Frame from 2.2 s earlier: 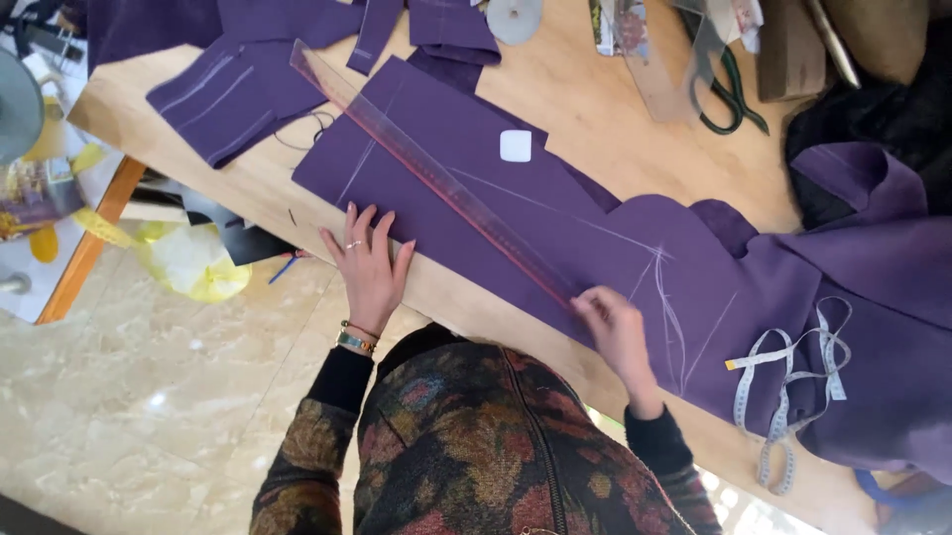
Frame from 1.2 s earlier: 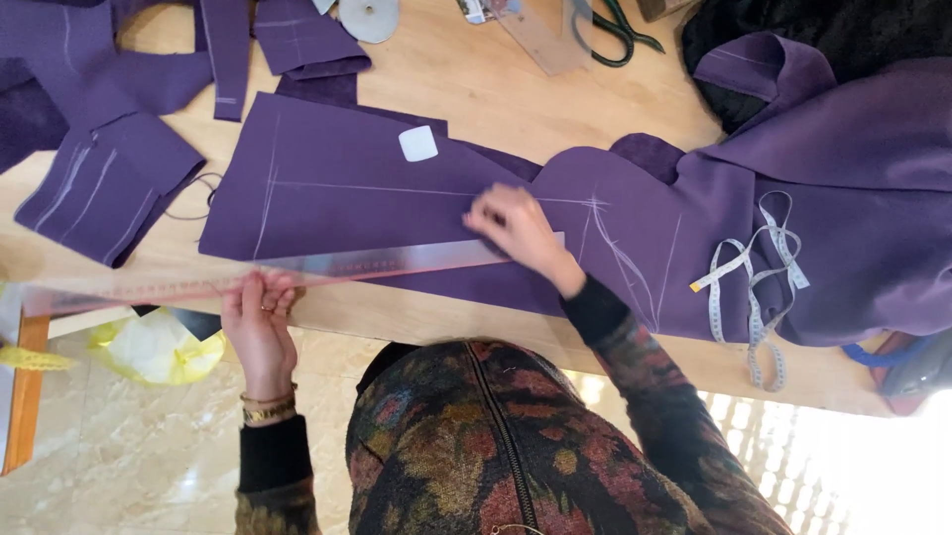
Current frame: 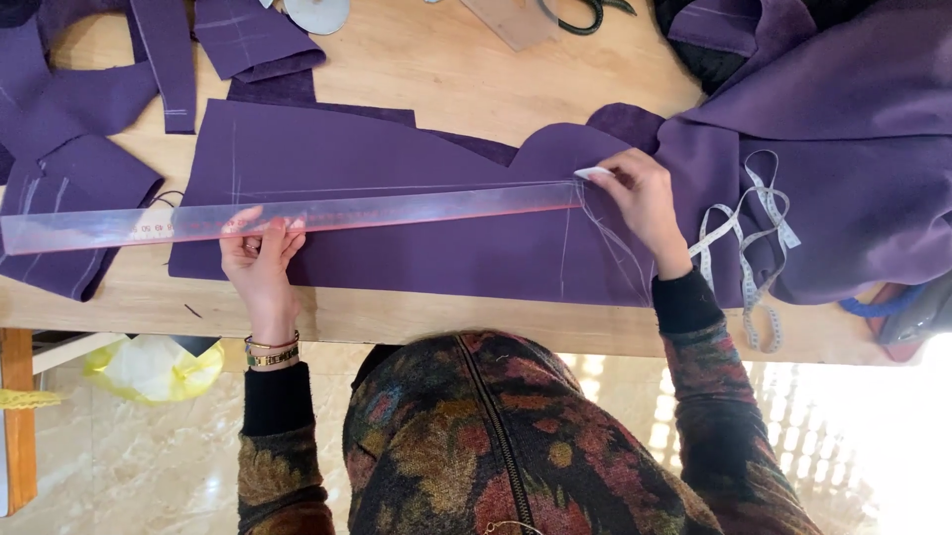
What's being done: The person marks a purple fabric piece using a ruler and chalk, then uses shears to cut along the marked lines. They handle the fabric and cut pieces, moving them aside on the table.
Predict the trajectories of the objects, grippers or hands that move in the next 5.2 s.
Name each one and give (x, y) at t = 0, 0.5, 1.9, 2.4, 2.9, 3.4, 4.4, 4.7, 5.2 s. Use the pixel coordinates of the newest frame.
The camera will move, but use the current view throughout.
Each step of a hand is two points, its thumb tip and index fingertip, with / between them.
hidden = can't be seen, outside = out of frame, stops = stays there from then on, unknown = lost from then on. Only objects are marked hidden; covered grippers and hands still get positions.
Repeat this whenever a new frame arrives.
long clear ruler with red edge: (295, 217) (280, 214) (211, 224) (198, 216) (210, 216) (221, 212) (264, 114) (272, 75) (296, 81)
white square tailor's chalk: (593, 174) (568, 182) (441, 184) (422, 188) (371, 189) (182, 183) (441, 145) (446, 113) (451, 118)
green-handled shears: (580, 10) (580, 10) (580, 10) (580, 10) (580, 10) (580, 10) (580, 10) (580, 10) outside
left hand: (280, 220)/(258, 210) (274, 214)/(258, 219) (165, 221)/(154, 227) (168, 212)/(151, 218) (176, 214)/(162, 217) (174, 214)/(165, 220) (267, 251)/(231, 243) (357, 261)/(346, 251) (373, 268)/(368, 260)
right hand: (586, 176)/(591, 172) (568, 178)/(566, 179) (441, 183)/(447, 186) (421, 189)/(424, 190) (364, 192)/(371, 192) (186, 182)/(197, 186) (446, 143)/(455, 143) (457, 95)/(459, 94) (592, 35)/outside

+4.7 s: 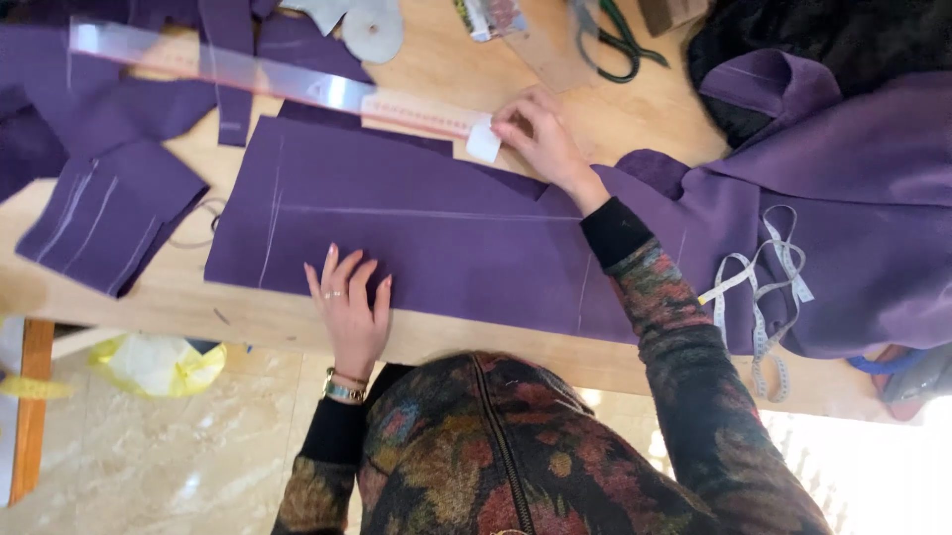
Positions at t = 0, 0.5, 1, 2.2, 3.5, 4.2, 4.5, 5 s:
long clear ruler with red edge: (315, 89) (343, 101) stops
green-handled shears: (607, 30) (597, 39) (732, 156) (684, 442) (673, 431) (715, 468) (763, 454) (729, 425)
left hand: (386, 276)/(376, 265) (399, 284)/(396, 275) (410, 280)/(406, 272) (672, 359)/(663, 334) (662, 363)/(654, 342) stops
right hand: (496, 126)/(497, 125) (624, 79)/(632, 39) (750, 218)/(768, 216) (696, 467)/(656, 434) (678, 445)/(645, 418) (741, 494)/(682, 475) (814, 498)/(719, 434) (761, 449)/(689, 443)

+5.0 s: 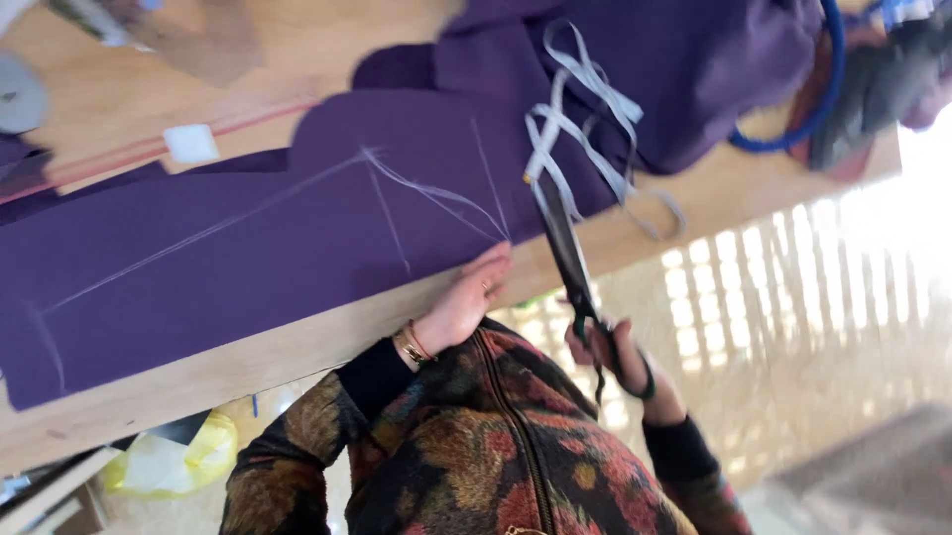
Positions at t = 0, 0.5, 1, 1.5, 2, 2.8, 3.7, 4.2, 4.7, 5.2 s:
green-handled shears: (580, 297) (547, 299) (531, 264) (291, 28) outside (297, 25) stops
dark red-handled shears: hidden hidden hidden hidden outside hidden outside outside outside (405, 259)
grey curved pattern template: (18, 92) (18, 92) (18, 92) (18, 92) (18, 92) (8, 76) outside stops
left hand: (506, 260)/(505, 240) (506, 253)/(509, 234) (493, 253)/(502, 234) (305, 333)/(321, 303) (81, 391)/(90, 369) (76, 338)/(89, 322) (82, 330)/(98, 314) (95, 330)/(103, 316) (98, 344)/(112, 327) (343, 290)/(358, 277)
right hand: (627, 305)/(568, 330) (571, 322)/(521, 325) (526, 288)/(525, 304) (305, 87)/(266, 18) (275, 30)/outside outside outside outside (33, 21)/outside (497, 260)/(495, 255)

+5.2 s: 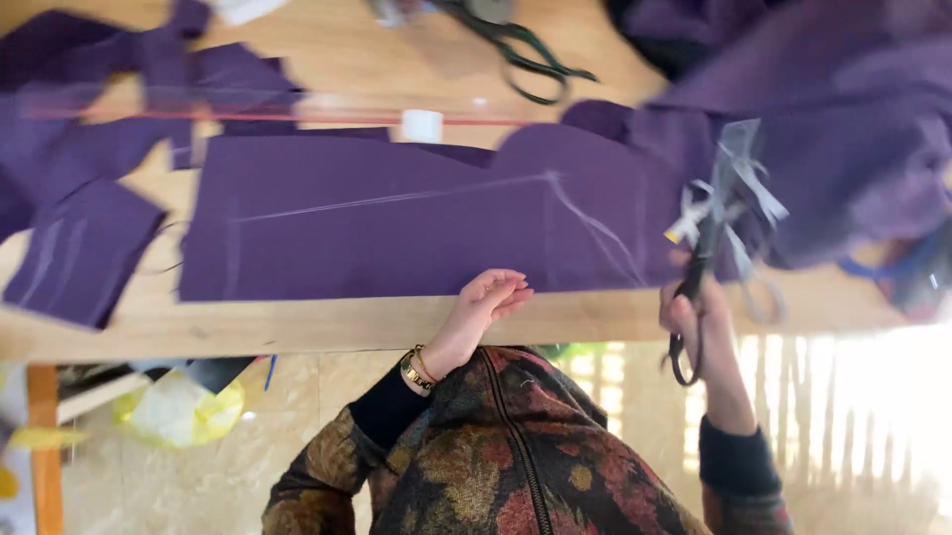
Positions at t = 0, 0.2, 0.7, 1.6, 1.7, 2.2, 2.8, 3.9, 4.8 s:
dark red-handled shears: (699, 260) (695, 335) (742, 384) (728, 350) (722, 351) (713, 350) (700, 347) (720, 315) (729, 294)
left hand: (512, 282)/(522, 275) (581, 301)/(585, 295) (644, 298)/(635, 276) (640, 300)/(634, 284) stops
right hand: (672, 294)/(664, 290) (688, 363)/(653, 381) (716, 401)/(666, 396) (693, 372)/(652, 361) (690, 369)/(651, 362) (685, 364)/(648, 372) (674, 356)/(645, 373) (689, 323)/(675, 350) (693, 298)/(699, 322)

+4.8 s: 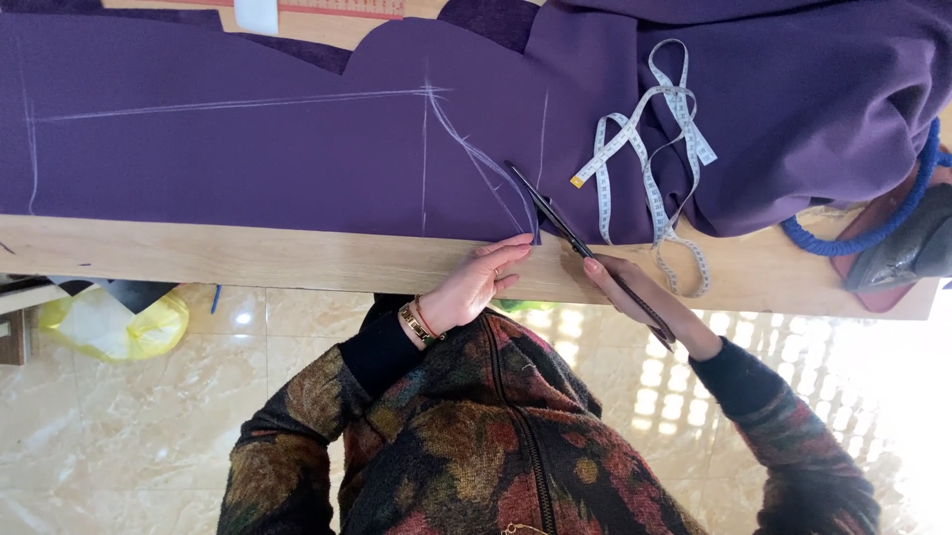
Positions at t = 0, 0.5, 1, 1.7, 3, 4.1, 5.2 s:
dark red-handled shears: (583, 250) (581, 228) (576, 217) (563, 207) (533, 206) (505, 198) (469, 175)
left hand: (526, 250)/(532, 234) (528, 249)/(533, 232) (528, 250)/(533, 234) (528, 250)/(533, 234) (520, 246)/(531, 237) (437, 187)/(429, 134) (434, 193)/(422, 128)
right hand: (589, 254)/(597, 283) (589, 237)/(598, 263) (579, 227)/(595, 249) (564, 212)/(585, 242) (532, 201)/(549, 237) (502, 198)/(511, 241) (461, 177)/(468, 219)

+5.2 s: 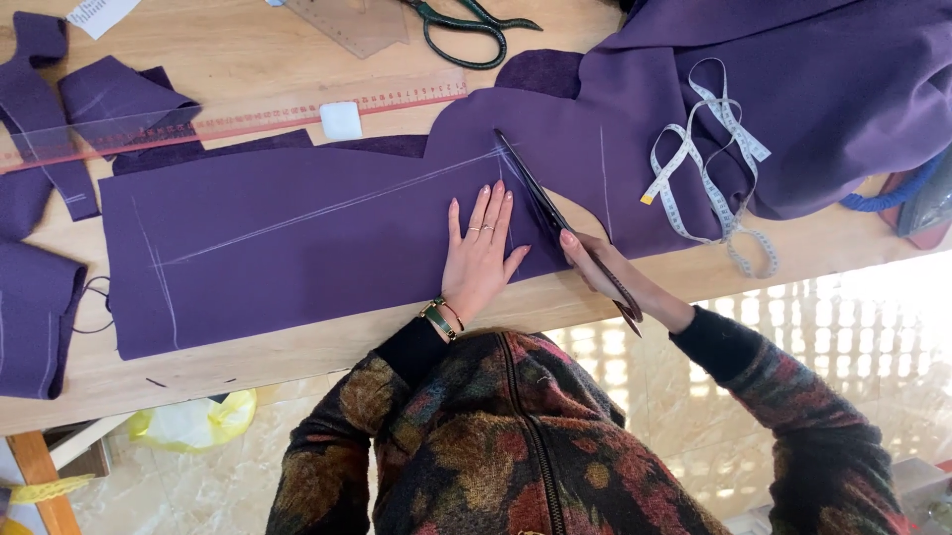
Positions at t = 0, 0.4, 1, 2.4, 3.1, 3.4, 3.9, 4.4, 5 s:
dark red-handled shears: (564, 226) (568, 230) (609, 150) (572, 108) (570, 105) (549, 113) (538, 112) (512, 122) (478, 132)
left hand: (528, 246)/(511, 193) (530, 245)/(512, 194) (578, 221)/(522, 171) (576, 206)/(516, 159) stops
right hand: (560, 230)/(569, 263) (566, 228)/(576, 265) (624, 150)/(612, 172) (585, 107)/(594, 125) (574, 109)/(600, 113) (560, 126)/(584, 118) (543, 122)/(573, 117) (513, 130)/(542, 130) (477, 137)/(511, 133)

